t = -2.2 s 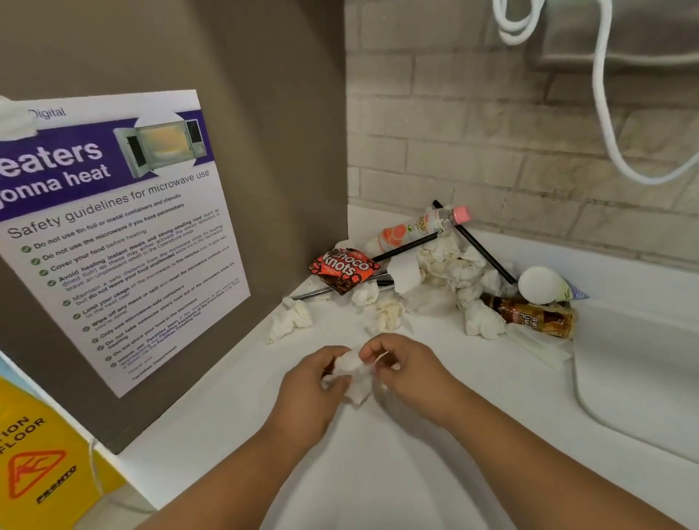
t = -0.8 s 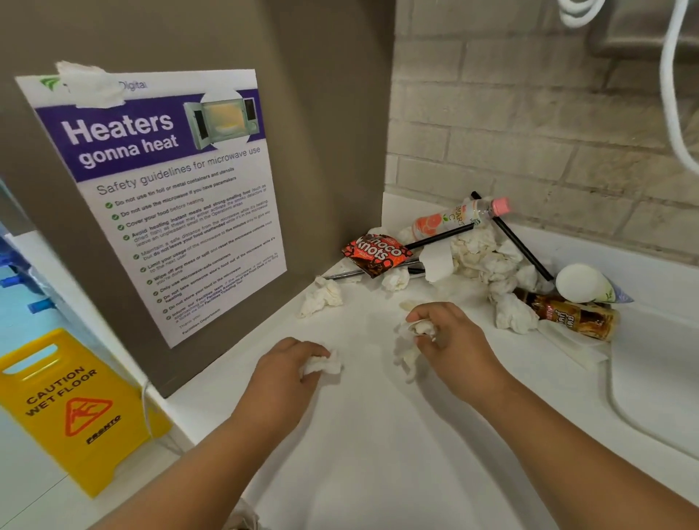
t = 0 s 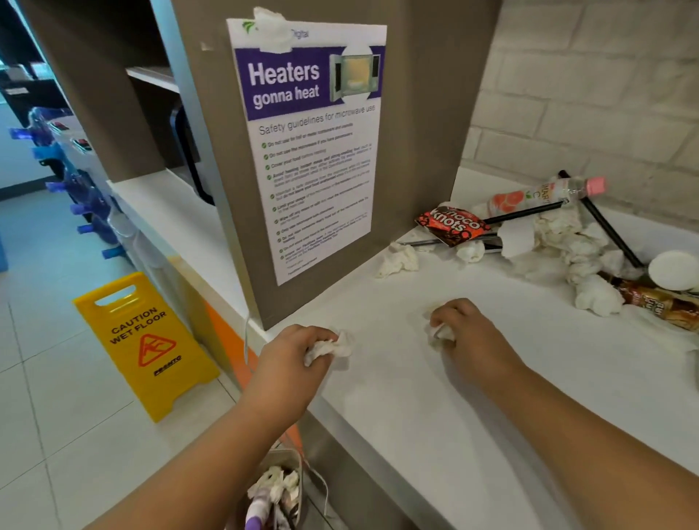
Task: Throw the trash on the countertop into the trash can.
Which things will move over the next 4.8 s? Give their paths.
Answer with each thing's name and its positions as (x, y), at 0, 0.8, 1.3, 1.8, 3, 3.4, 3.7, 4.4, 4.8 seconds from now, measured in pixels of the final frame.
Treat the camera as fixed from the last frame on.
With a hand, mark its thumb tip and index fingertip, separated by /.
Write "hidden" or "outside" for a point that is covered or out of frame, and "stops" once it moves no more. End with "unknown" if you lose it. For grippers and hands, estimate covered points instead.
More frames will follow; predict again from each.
small crumpled white tissue: (330, 349) (179, 434) (189, 457) (205, 460) hidden hidden hidden hidden hidden
crumpled off-white tissue: (442, 332) (232, 455) (250, 474) (253, 472) hidden hidden hidden hidden hidden
left hand: (330, 346)/(337, 333) (176, 434)/(185, 423) (185, 456)/(191, 447) (190, 467)/(206, 453) (193, 450)/(199, 435) (173, 416)/(183, 405) (216, 370)/(227, 361) (433, 331)/(446, 329) (478, 324)/(493, 324)
right hand: (447, 339)/(431, 326) (244, 463)/(225, 453) (258, 478)/(251, 472) (267, 475)/(255, 465) (250, 457)/(245, 453) (227, 406)/(220, 402) (275, 352)/(266, 345) (549, 327)/(539, 322) (592, 310)/(608, 273)

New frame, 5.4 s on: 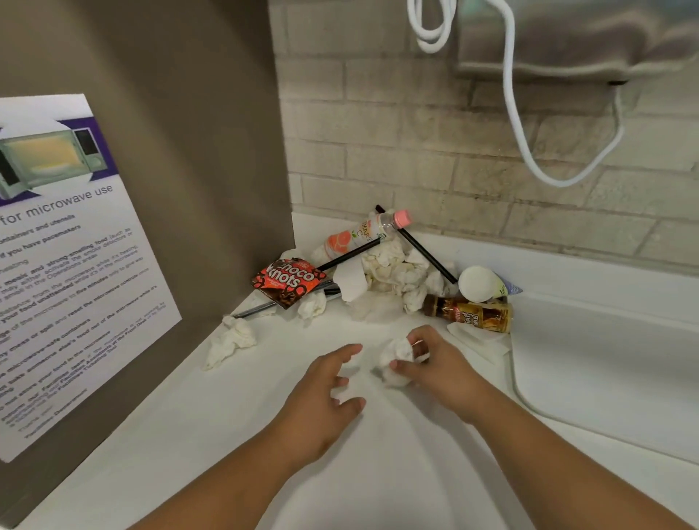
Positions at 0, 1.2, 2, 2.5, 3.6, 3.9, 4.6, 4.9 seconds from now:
balled-up white tissue: (395, 361) (341, 395) (219, 465) outside outside outside outside outside
flat folded white tissue: (478, 341) (443, 348) (278, 441) outside outside hidden hidden hidden
left hand: (362, 396)/(365, 347) (344, 412)/(352, 369) (234, 496)/(222, 447) outside outside outside outside outside
right hand: (390, 362)/(404, 346) (457, 350)/(453, 344) (297, 431)/(293, 433) outside outside outside outside outside

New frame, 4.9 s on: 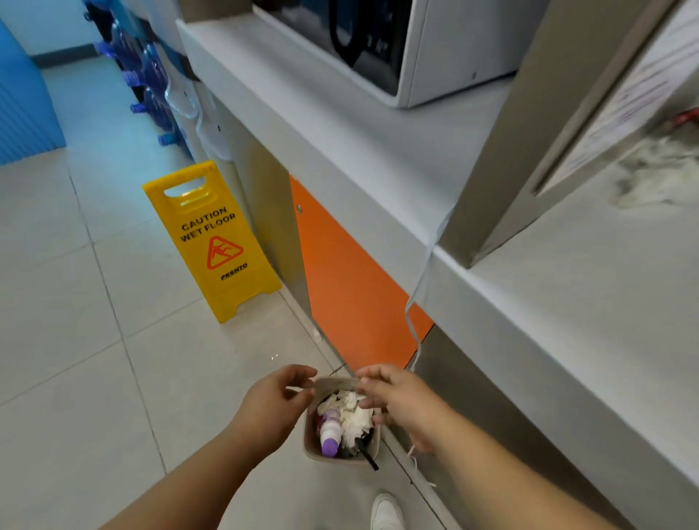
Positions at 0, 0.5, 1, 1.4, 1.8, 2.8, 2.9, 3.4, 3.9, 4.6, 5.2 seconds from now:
left hand: (310, 387)/(318, 372) (440, 331)/(465, 322) outside outside outside outside outside outside outside outside outside
right hand: (363, 380)/(355, 377) (610, 353)/(580, 342) outside outside outside outside outside outside outside outside outside

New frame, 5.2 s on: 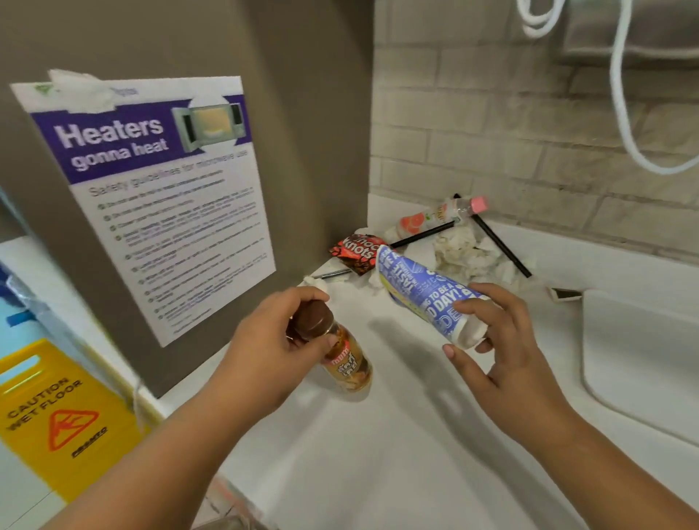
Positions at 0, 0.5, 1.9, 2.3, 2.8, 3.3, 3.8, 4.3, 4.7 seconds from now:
small amber bottle with brown cap: (339, 350) (6, 462) outside outside outside outside outside hidden hidden
crushed blue and white paper cup: (430, 297) (149, 401) outside outside outside outside outside outside hidden
left hand: (331, 340)/(331, 301) (63, 438)/(61, 378) outside outside outside outside (67, 529)/(74, 523) (167, 419)/(176, 415) (276, 359)/(284, 356)
right hand: (449, 345)/(458, 303) (207, 454)/(199, 406) outside outside outside outside (116, 522)/(97, 522) (228, 412)/(206, 411) (376, 348)/(366, 346)

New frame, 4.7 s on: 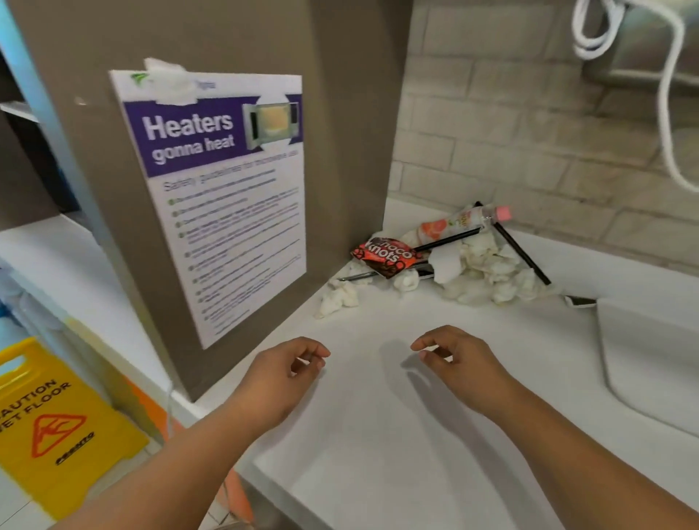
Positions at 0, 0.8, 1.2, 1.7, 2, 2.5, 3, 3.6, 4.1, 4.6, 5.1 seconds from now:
clear plastic bag: (467, 290) (453, 294) (452, 300) (436, 324) (424, 306) (392, 308) (394, 323) (380, 347) (357, 341) (349, 346) (340, 367)
small white tissue scrap: hidden hidden hidden (479, 311) (479, 311) (473, 334) hidden hidden hidden hidden hidden
white piece of paper: (446, 263) (446, 263) (446, 263) (446, 263) (446, 263) (446, 263) (446, 263) (446, 263) (446, 263) (408, 321) (413, 319)
left hand: (321, 362)/(331, 359) (414, 321)/(424, 318) (440, 326)/(445, 303) (445, 338)/(444, 322) (429, 310)/(427, 299) (383, 303)/(392, 265) (375, 337)/(399, 304) (379, 358)/(380, 329) (359, 357)/(356, 333) (351, 363)/(347, 330) (344, 384)/(340, 350)
right hand: (420, 351)/(410, 350) (468, 305)/(464, 278) (472, 313)/(467, 314) (494, 310)/(487, 301) (473, 331)/(475, 307) (449, 348)/(439, 325) (451, 319)/(429, 301) (428, 329)/(406, 317) (438, 344)/(429, 333) (435, 330)/(399, 315) (431, 316)/(413, 313)

